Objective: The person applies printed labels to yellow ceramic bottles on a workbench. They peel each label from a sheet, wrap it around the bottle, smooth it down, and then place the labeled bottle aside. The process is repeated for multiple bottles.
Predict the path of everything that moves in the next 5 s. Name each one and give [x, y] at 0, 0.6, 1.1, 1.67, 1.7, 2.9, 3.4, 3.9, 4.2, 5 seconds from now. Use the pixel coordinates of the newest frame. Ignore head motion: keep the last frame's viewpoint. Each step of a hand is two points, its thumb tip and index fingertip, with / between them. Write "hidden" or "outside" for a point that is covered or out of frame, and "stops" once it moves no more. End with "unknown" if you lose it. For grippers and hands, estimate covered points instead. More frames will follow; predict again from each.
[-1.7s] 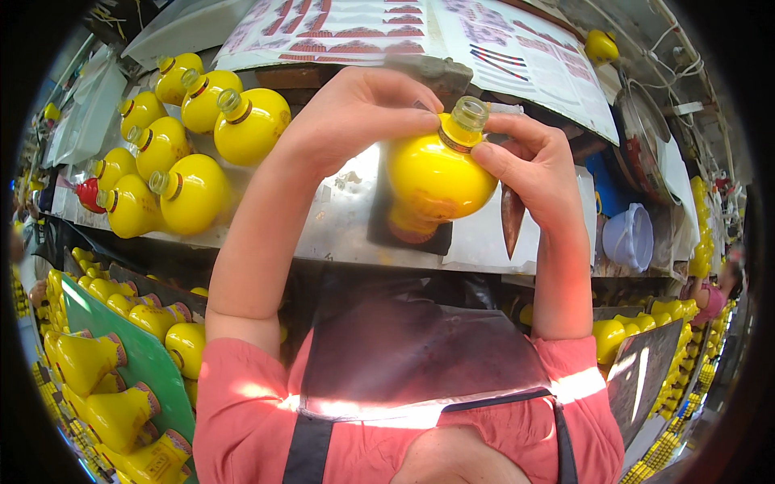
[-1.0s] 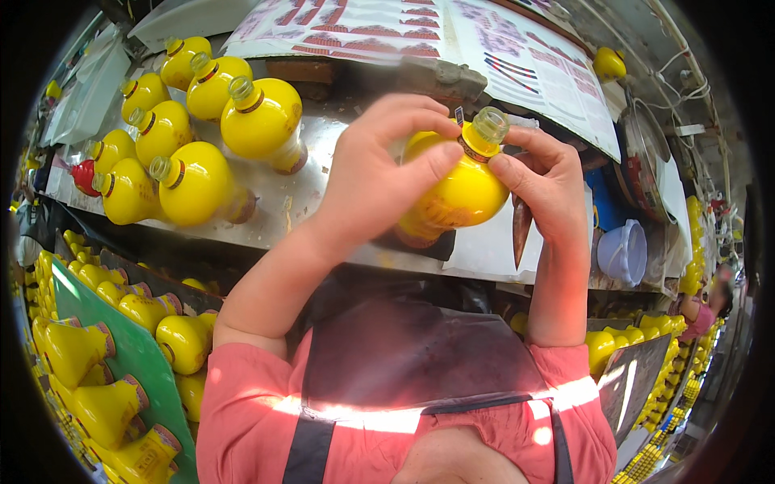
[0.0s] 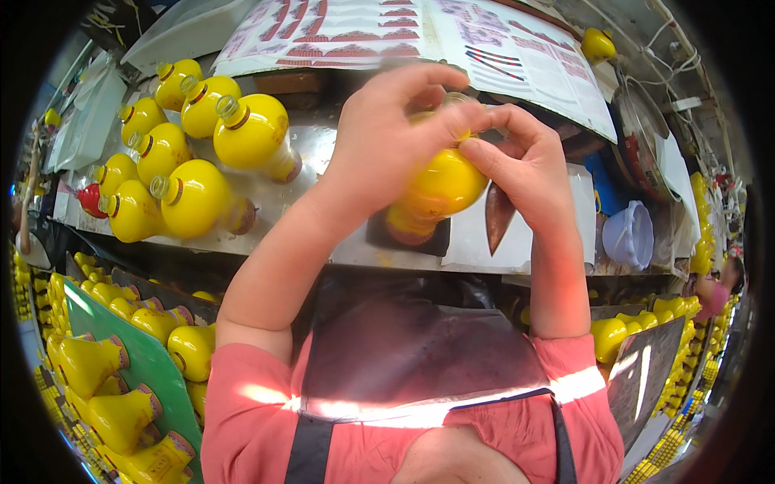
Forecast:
yellow ceramic bottle with printed decals: [438, 179] [436, 184] [438, 186] [428, 166] [426, 165] [421, 163] [424, 163] [427, 162] [429, 162] [422, 152]
brown pointed scraper: [499, 215] [489, 228] [487, 233] [489, 203] [488, 201] [490, 185] [495, 187] [493, 190] [486, 188] [480, 178]
left hand: [464, 114]/[455, 94] [457, 138]/[445, 120] [458, 143]/[450, 123] [421, 120]/[435, 93] [415, 121]/[431, 90] [414, 120]/[428, 87] [418, 122]/[432, 91] [423, 122]/[432, 90] [435, 125]/[428, 80] [420, 105]/[423, 67]
right hand: [466, 139]/[469, 130] [471, 146]/[473, 148] [472, 151]/[473, 147] [466, 128]/[461, 117] [461, 127]/[456, 117] [439, 120]/[442, 116] [450, 116]/[446, 112] [451, 106]/[444, 108] [447, 103]/[441, 98] [444, 98]/[435, 95]

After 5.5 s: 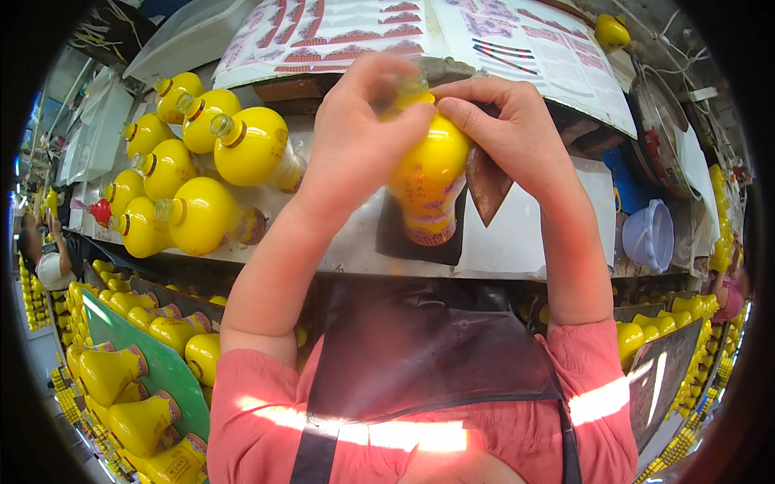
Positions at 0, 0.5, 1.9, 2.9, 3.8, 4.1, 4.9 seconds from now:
yellow ceramic bottle with printed decals: [430, 161] [424, 160] [427, 164] [433, 166] [430, 164] [437, 179] [441, 195]
brown pointed scraper: [487, 188] [485, 186] [481, 190] [506, 197] [504, 228] [495, 230] [487, 275]
left hand: [424, 107]/[412, 72] [402, 101]/[414, 61] [414, 108]/[423, 63] [406, 117]/[416, 79] [408, 108]/[427, 79] [445, 123]/[437, 99] [455, 144]/[449, 123]
right hand: [447, 101]/[439, 99] [437, 101]/[448, 101] [452, 103]/[459, 104] [446, 123]/[454, 120] [484, 132]/[460, 102] [490, 147]/[469, 114] [494, 187]/[472, 169]

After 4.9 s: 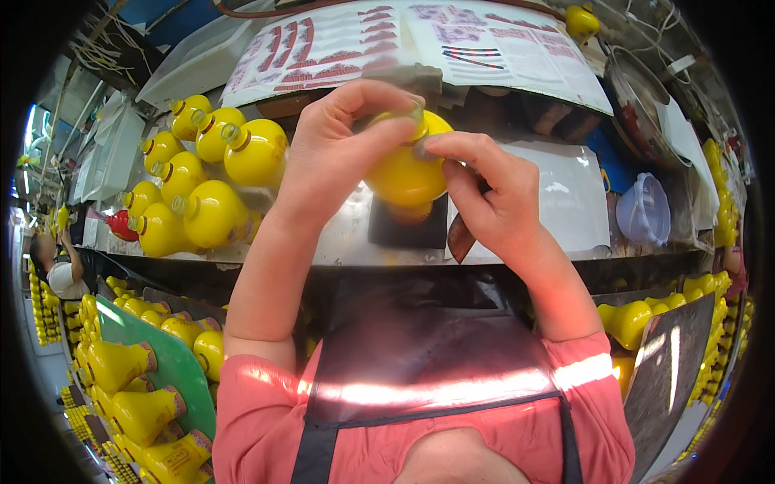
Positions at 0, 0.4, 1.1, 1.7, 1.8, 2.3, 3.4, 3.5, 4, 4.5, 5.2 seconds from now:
yellow ceramic bottle with printed decals: [408, 169] [411, 171] [408, 152] [410, 152] [411, 152] [406, 162] [406, 168] [406, 169] [406, 170] [404, 170] [411, 176]
brown pointed scraper: [460, 238] [461, 231] [470, 178] [475, 178] [476, 180] [446, 217] [455, 237] [453, 236] [454, 234] [455, 230] [483, 208]
left hand: [413, 125]/[407, 109] [420, 125]/[415, 112] [396, 107]/[402, 75] [395, 109]/[405, 76] [396, 109]/[407, 78] [420, 99]/[410, 91] [411, 120]/[409, 105] [411, 120]/[410, 105] [412, 123]/[408, 106] [408, 119]/[407, 106] [409, 138]/[405, 121]
right hand: [457, 160]/[431, 144] [459, 162]/[435, 146] [423, 105]/[417, 105] [426, 111]/[422, 108] [426, 109]/[419, 105] [432, 146]/[415, 126] [444, 164]/[423, 150] [446, 161]/[428, 145] [455, 159]/[433, 142] [446, 160]/[430, 141] [445, 124]/[424, 111]

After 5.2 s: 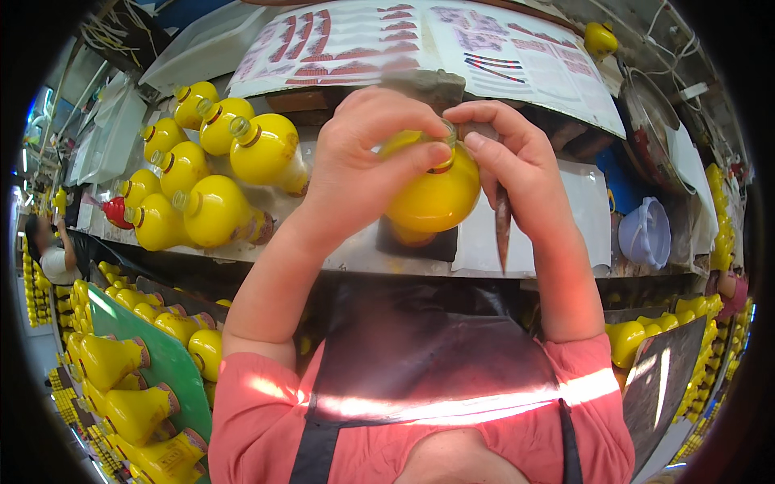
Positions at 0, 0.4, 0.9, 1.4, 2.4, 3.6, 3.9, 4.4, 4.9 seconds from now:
yellow ceramic bottle with printed decals: [434, 191] [426, 185] [430, 195] [331, 202] [173, 50] hidden hidden hidden hidden
plain yellow ceramic bottle: hidden hidden hidden hidden hidden [621, 337] [621, 337] [621, 329] [622, 321]
brown pointed scraper: [503, 230] [464, 265] [490, 286] [521, 241] [556, 234] [574, 358] [574, 377] [574, 384] [573, 385]
dark rectangular board: [660, 381] [660, 381] [660, 381] [660, 381] [660, 381] [660, 381] [655, 417] [680, 394] [680, 399]
left hand: [435, 152]/[433, 133] [426, 141]/[423, 124] [389, 179]/[368, 170] [272, 204]/[253, 203] [154, 24]/[148, 28] unknown
right hand: [473, 141]/[451, 123] [465, 190]/[457, 162] [478, 189]/[469, 164] [495, 161]/[482, 154] [547, 174]/[539, 172] [604, 371]/[602, 366] [609, 363]/[606, 360] [608, 371]/[602, 365] [604, 372]/[601, 366]

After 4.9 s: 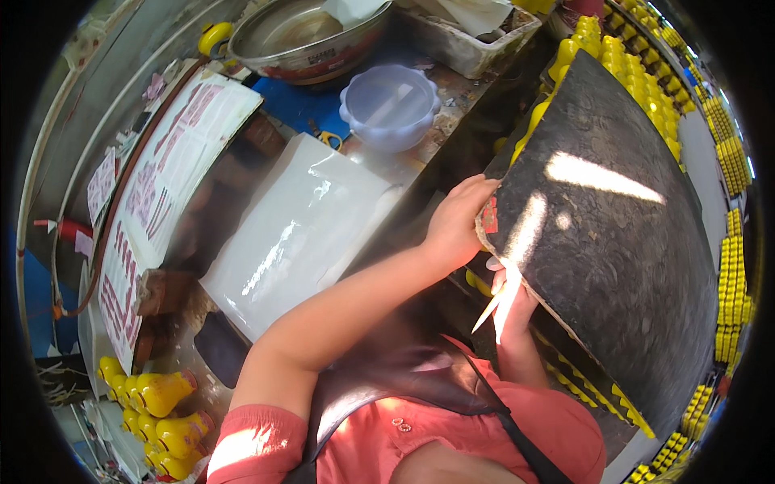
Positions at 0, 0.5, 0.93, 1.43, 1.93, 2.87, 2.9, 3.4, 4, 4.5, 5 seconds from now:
plain yellow ceramic bottle: [448, 221] [427, 222] [275, 276] [180, 315] [198, 309] [196, 306] [196, 306] [203, 315] [207, 321] [211, 314] [212, 302]
brown pointed scraper: [488, 311] [489, 303] [383, 341] [256, 352] [253, 350] [265, 360] [265, 360] [223, 155] [224, 105] [175, 151] [161, 244]
dark rectangular board: [618, 236] [618, 240] [612, 157] stops
left hand: [498, 223]/[499, 188] [419, 221]/[419, 191] [187, 251]/[199, 231] [155, 323]/[141, 308] [202, 333]/[171, 317] [204, 328]/[173, 320] [206, 328]/[173, 322] [223, 341]/[188, 334] [226, 348]/[200, 330] [231, 344]/[197, 328] [157, 325]/[138, 316]
right hand: [513, 260]/[501, 261] [509, 255]/[501, 252] [339, 310]/[329, 255] [210, 356]/[207, 325] [210, 329]/[201, 276] [225, 328]/[211, 294] [224, 326]/[212, 296] [181, 145]/[186, 131] [202, 105]/[210, 99] [147, 165]/[151, 153] [146, 268]/[150, 272]

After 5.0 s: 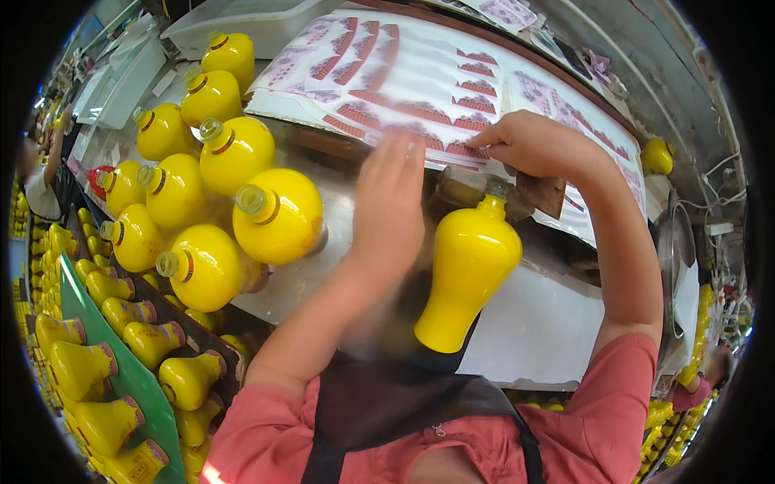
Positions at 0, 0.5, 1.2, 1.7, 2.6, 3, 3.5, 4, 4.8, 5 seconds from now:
brown pointed scraper: [541, 194] [535, 170] [423, 99] [438, 81] [462, 248] [479, 390] [491, 398] [524, 378] [476, 432] [473, 427]
red and purple patterned label strip: [360, 53] [360, 53] [384, 58] [374, 63] [406, 319] [344, 368] [459, 378] [482, 390] [474, 394] [470, 389]
left hand: [413, 187]/[417, 145] [419, 175]/[416, 136] [423, 194]/[432, 158] [389, 164]/[403, 141] [416, 303]/[439, 278] [290, 362]/[315, 371] [422, 337]/[440, 349] [485, 360]/[479, 350] [461, 377]/[471, 364] [453, 366]/[465, 354]
right hand: [494, 154]/[472, 147] [486, 132]/[467, 124] [388, 77]/[391, 66] [397, 64]/[398, 68] [408, 211]/[404, 199] [397, 355]/[386, 331] [497, 353]/[496, 339] [549, 343]/[556, 330] [484, 376]/[483, 365] [483, 370]/[481, 364]

